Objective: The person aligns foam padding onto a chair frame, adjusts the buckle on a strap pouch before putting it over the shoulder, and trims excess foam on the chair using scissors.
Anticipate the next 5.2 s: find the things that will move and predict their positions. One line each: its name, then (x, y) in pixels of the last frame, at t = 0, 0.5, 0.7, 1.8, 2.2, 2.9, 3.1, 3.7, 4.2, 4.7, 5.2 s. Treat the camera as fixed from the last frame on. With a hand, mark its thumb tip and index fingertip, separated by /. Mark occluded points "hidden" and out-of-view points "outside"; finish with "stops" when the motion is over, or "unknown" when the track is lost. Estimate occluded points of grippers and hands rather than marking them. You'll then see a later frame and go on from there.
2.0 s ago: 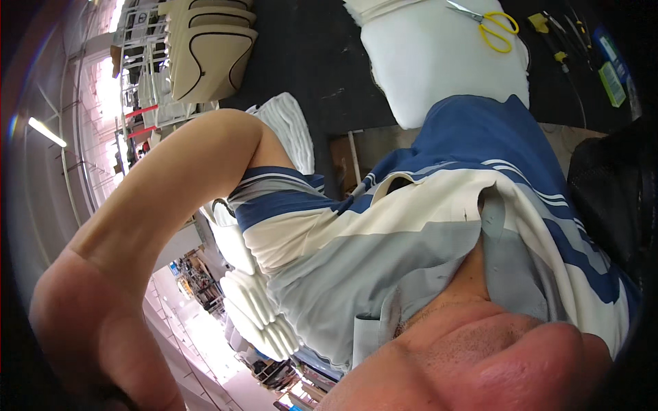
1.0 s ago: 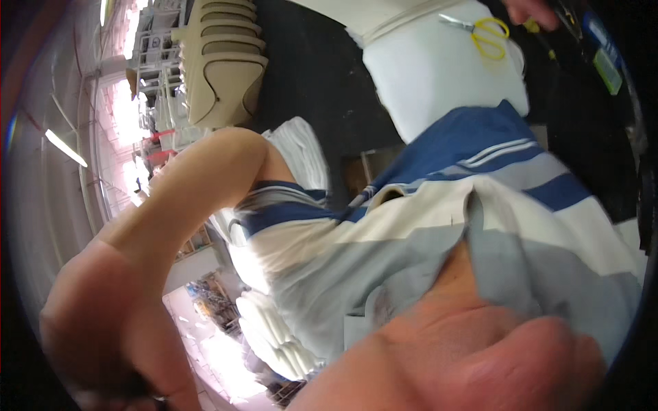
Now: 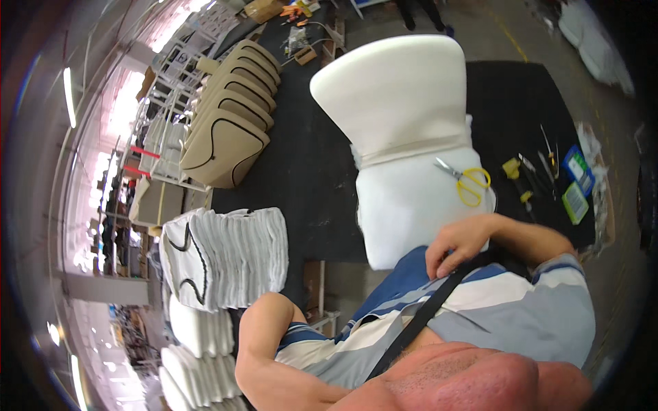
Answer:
left hand: outside outside outside (385, 202)/(391, 173) (324, 196)/(286, 127) (375, 214)/(308, 150) (391, 217)/(341, 144) (387, 213)/(339, 152) (394, 220)/(333, 184) (368, 187)/(342, 164) (381, 237)/(378, 235)
right hand: (442, 279)/(433, 279) (478, 255)/(480, 258) (483, 255)/(484, 259) (486, 292)/(484, 294) (475, 271)/(474, 274) (521, 296)/(515, 285) (494, 287)/(491, 281) (501, 270)/(499, 280) (480, 247)/(479, 248) (479, 226)/(486, 230) (477, 230)/(488, 223)

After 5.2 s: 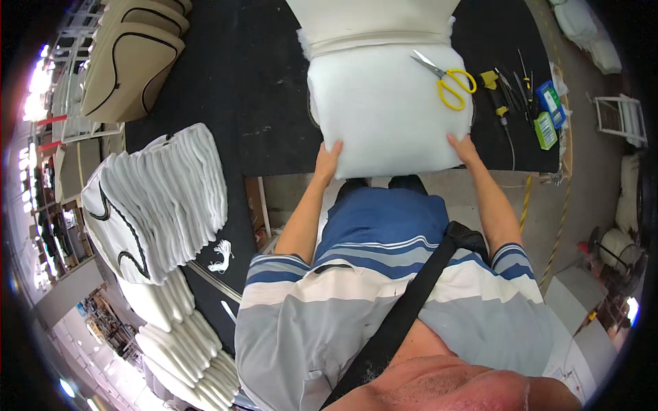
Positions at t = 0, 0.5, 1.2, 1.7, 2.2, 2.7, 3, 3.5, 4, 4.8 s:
yellow-handled scissors: (442, 75) (442, 75) (434, 78) (443, 87) (447, 85) (425, 124) (418, 127) (415, 64) (409, 66) (406, 69)
white foam-padded chair: (385, 72) (375, 74) (379, 71) (381, 83) (373, 89) (388, 80) (385, 76) stops
left hand: (339, 140)/(331, 138) (324, 140)/(318, 139) (309, 118)/(298, 116) (308, 81)/(300, 84) (315, 117)/(324, 125) (326, 126)/(335, 133) (309, 81)/(319, 91) (340, 61)/(332, 52) (374, 55)/(375, 51) (375, 52)/(374, 49)
right hand: (447, 134)/(457, 128) (456, 133)/(465, 130) (451, 103)/(450, 86) (455, 95)/(456, 84) (449, 96)/(442, 90) (430, 132)/(423, 121) (431, 137)/(421, 120) (426, 80)/(416, 65) (418, 83)/(409, 69) (418, 86)/(407, 73)

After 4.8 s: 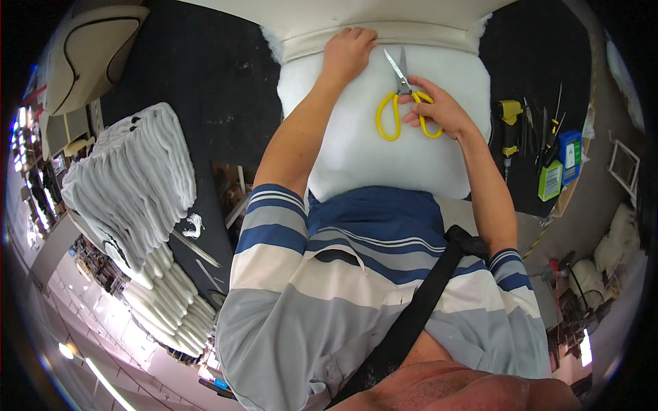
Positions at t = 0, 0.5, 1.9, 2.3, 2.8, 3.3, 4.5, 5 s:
yellow-handled scissors: (404, 90) (403, 82) (393, 77) (396, 81) (396, 81) (395, 80) (396, 79) (391, 71)
right hand: (416, 109)/(409, 82) (415, 104)/(410, 75) (398, 89)/(396, 68) (405, 98)/(399, 73) (406, 100)/(400, 75) (404, 98)/(399, 73) (404, 97)/(399, 72) (395, 84)/(394, 65)

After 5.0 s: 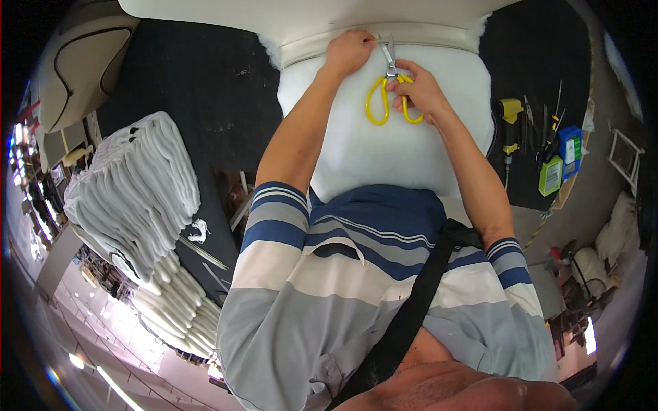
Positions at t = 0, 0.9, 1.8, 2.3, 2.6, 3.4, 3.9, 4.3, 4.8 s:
yellow-handled scissors: (392, 74) (390, 67) (404, 90) (403, 118) (422, 143) (378, 149) (347, 89) (342, 95) (340, 99)
left hand: (374, 44)/(371, 42) (374, 42)/(371, 40) (351, 72)/(354, 61) (380, 182)/(388, 176) (395, 278)/(409, 277) (331, 314)/(339, 317) (289, 76)/(293, 68) (302, 58)/(304, 54) (307, 58)/(306, 53)
right hand: (396, 88)/(395, 67) (395, 78)/(395, 60) (407, 105)/(409, 80) (407, 135)/(409, 105) (421, 161)/(428, 131) (378, 168)/(387, 135) (352, 102)/(350, 87) (348, 110)/(349, 88) (352, 117)/(347, 91)

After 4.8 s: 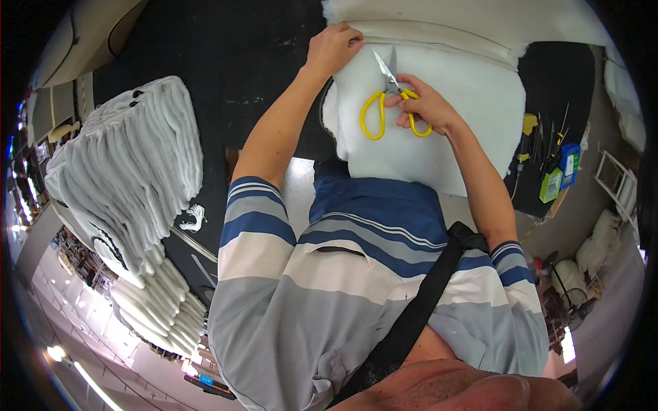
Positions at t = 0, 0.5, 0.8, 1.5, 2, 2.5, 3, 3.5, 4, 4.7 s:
yellow-handled scissors: (392, 88) (388, 82) (386, 81) (381, 78) (382, 77) (383, 77) (382, 79) stops
left hand: (361, 43)/(360, 37) (358, 44)/(358, 39) (357, 44)/(357, 39) (356, 40)/(355, 36) (340, 37)/(341, 33) (355, 40)/(354, 37) stops
right hand: (405, 107)/(396, 82) (398, 99)/(392, 75) (397, 99)/(389, 75) (389, 91)/(387, 71) (388, 91)/(387, 72) (388, 92)/(388, 73) (387, 92)/(385, 74) (389, 91)/(384, 72) (385, 93)/(382, 73) (383, 92)/(380, 73)

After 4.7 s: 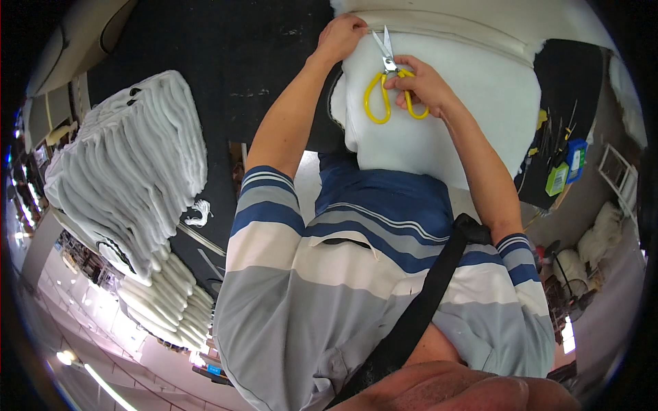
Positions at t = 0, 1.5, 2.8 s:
yellow-handled scissors: (390, 69) (373, 50) (426, 72)
left hand: (364, 30)/(362, 25) (360, 28)/(359, 25) (402, 29)/(400, 25)
right hand: (396, 85)/(392, 64) (374, 60)/(382, 44) (433, 86)/(429, 64)

